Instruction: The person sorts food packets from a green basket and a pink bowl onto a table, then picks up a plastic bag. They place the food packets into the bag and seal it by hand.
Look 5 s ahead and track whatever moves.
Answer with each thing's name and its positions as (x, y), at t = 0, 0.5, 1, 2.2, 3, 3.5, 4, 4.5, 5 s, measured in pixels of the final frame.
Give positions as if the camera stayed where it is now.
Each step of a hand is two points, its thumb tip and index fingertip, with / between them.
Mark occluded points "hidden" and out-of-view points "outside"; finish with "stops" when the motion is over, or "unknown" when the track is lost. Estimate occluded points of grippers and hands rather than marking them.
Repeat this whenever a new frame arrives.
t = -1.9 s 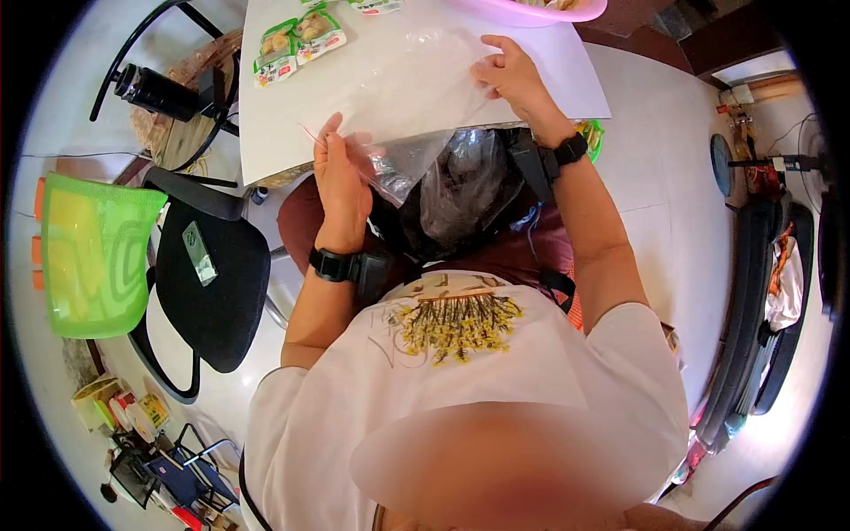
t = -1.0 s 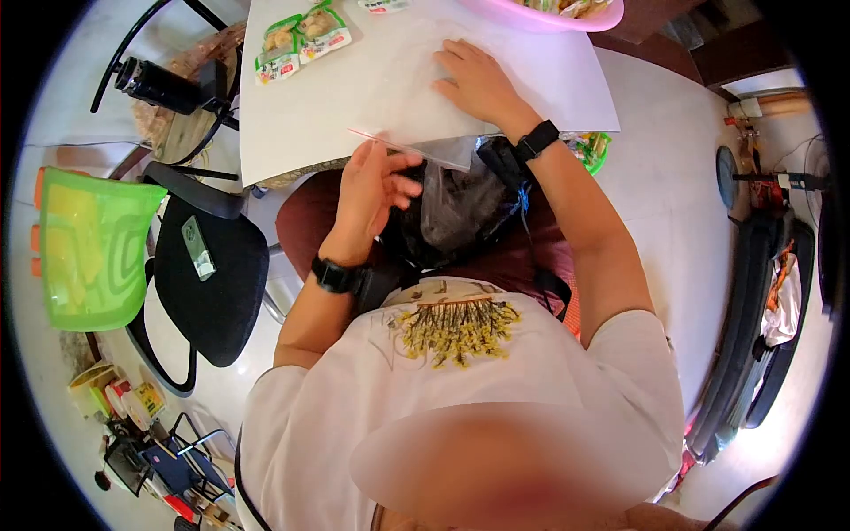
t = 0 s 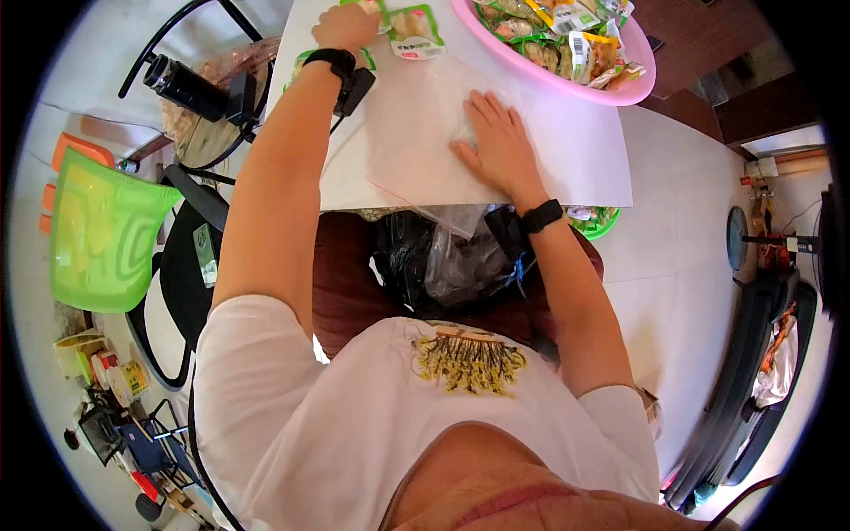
green packet of pale food: (369, 13) (368, 20) hidden (337, 178) (337, 170) (333, 170) (342, 158) (349, 167) (311, 201)
left hand: (380, 17)/(356, 19) (362, 17)/(346, 21) (324, 73)/(322, 60) (322, 184)/(323, 181) (361, 189)/(336, 160) (387, 185)/(365, 153) (326, 182)/(296, 164) (337, 187)/(299, 148) (293, 227)/(296, 212)
right hand: (460, 144)/(473, 105) (460, 144)/(471, 106) (456, 144)/(465, 108) (428, 201)/(432, 197) (431, 193)/(436, 180) (442, 173)/(446, 173) (436, 188)/(441, 177) stops

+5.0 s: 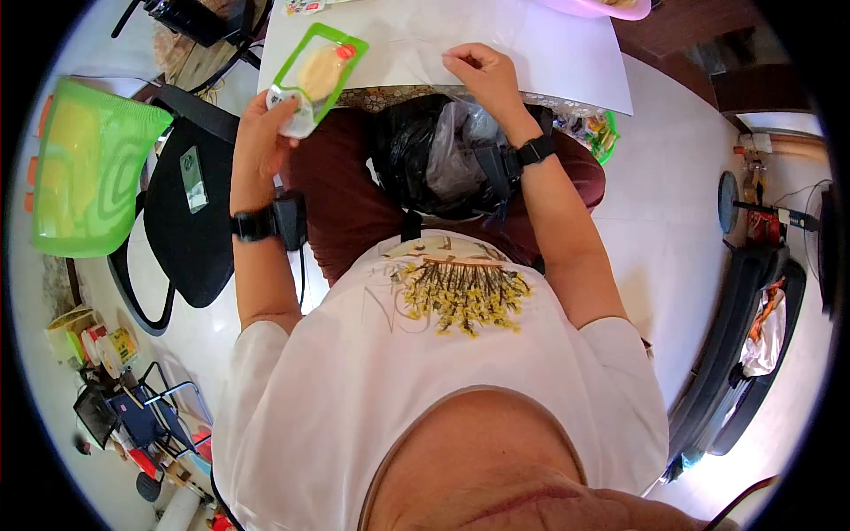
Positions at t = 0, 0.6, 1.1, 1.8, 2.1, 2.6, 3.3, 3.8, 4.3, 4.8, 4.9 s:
clear plastic zip bag: (432, 36) (432, 39) (442, 26) (449, 17) (445, 13) (437, 30) (430, 41) (430, 41) (430, 41) (422, 37) (421, 36)
green packet of pale food: (316, 77) (407, 80) (434, 33) (440, 1) outside outside stops
green packet of pale food: hidden hidden hidden outside outside outside outside outside (281, 81) (298, 104) (316, 108)
left hand: (295, 99)/(299, 87) (389, 93)/(397, 86) (422, 54)/(431, 46) (433, 32)/(434, 23) (433, 37)/(435, 23) outside outside outside (253, 90)/(259, 82) (278, 118)/(280, 97) (294, 122)/(296, 97)
right hand: (447, 61)/(447, 60) (436, 71)/(433, 64) (428, 76)/(423, 69) (448, 74)/(451, 70) (449, 60)/(451, 54) (467, 49)/(474, 25) (471, 46)/(480, 25) (470, 48)/(478, 26) (462, 54)/(475, 35) (438, 84)/(441, 78) (439, 79)/(442, 76)

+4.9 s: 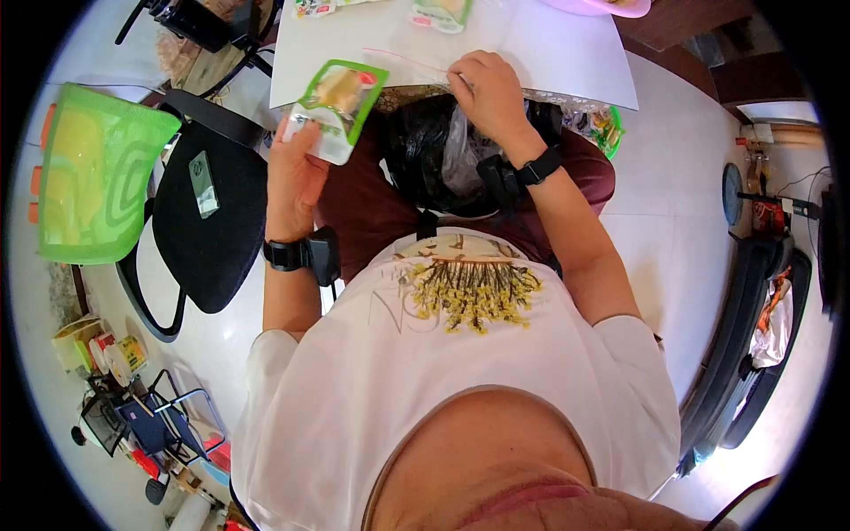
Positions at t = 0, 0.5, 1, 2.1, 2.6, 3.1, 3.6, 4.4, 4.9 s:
clear plastic zip bag: (432, 37) (447, 25) (468, 27) (477, 24) (472, 33) (476, 31) (474, 28) (475, 32) (469, 37)
green packet of pale food: (336, 108) (432, 62) (497, 26) (513, 15) (512, 28) stops
green packet of brown food: (315, 7) (315, 7) (315, 7) (315, 7) (315, 7) outside (308, 43) (464, 37) (470, 15)
left hand: (313, 121)/(314, 96) (421, 71)/(425, 51) (485, 36)/(490, 32) (497, 36)/(502, 35) (365, 27)/(368, 29) outside (299, 48)/(300, 43) (459, 49)/(467, 39) (464, 44)/(457, 31)
right hand: (454, 78)/(457, 75) (461, 67)/(462, 62) (481, 67)/(483, 63) (491, 73)/(494, 68) (482, 73)/(487, 70) (481, 71)/(487, 69) (483, 71)/(488, 68) (486, 74)/(487, 66) (476, 94)/(478, 87)

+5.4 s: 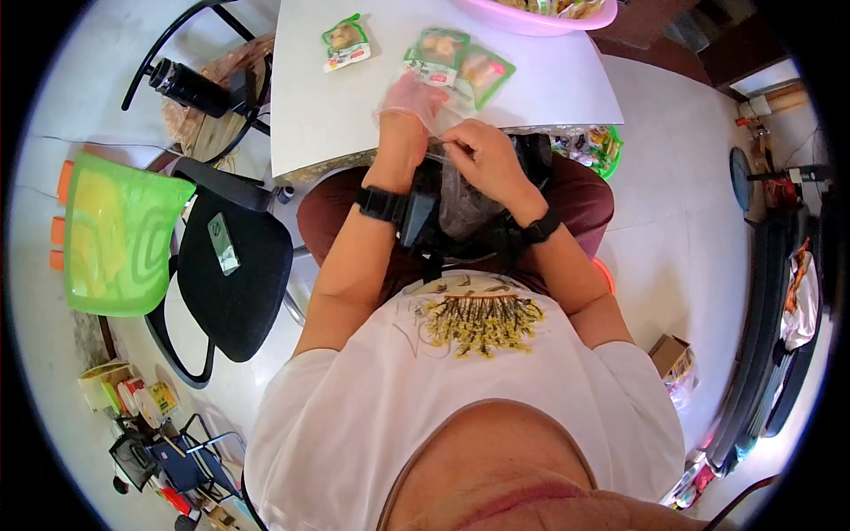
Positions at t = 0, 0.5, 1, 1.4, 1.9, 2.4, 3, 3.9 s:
clear plastic zip bag: (444, 82) (436, 93) (439, 92) (441, 93) (452, 90) (470, 91) (482, 88) (461, 116)
green packet of brown food: (345, 42) (345, 42) (344, 46) (309, 133) (413, 149) (490, 84) (500, 71) (485, 102)
left hand: (428, 86)/(434, 78) (327, 73)/(322, 76) (335, 55)/(338, 58) (290, 154)/(294, 137) (385, 159)/(394, 141) (463, 100)/(470, 93) (481, 90)/(486, 92) (415, 164)/(430, 152)
right hand: (452, 145)/(452, 139) (454, 134)/(456, 131) (454, 135)/(457, 134) (456, 132)/(458, 130) (455, 140)/(456, 131) (475, 143)/(474, 133) (487, 145)/(489, 133) (499, 172)/(497, 159)

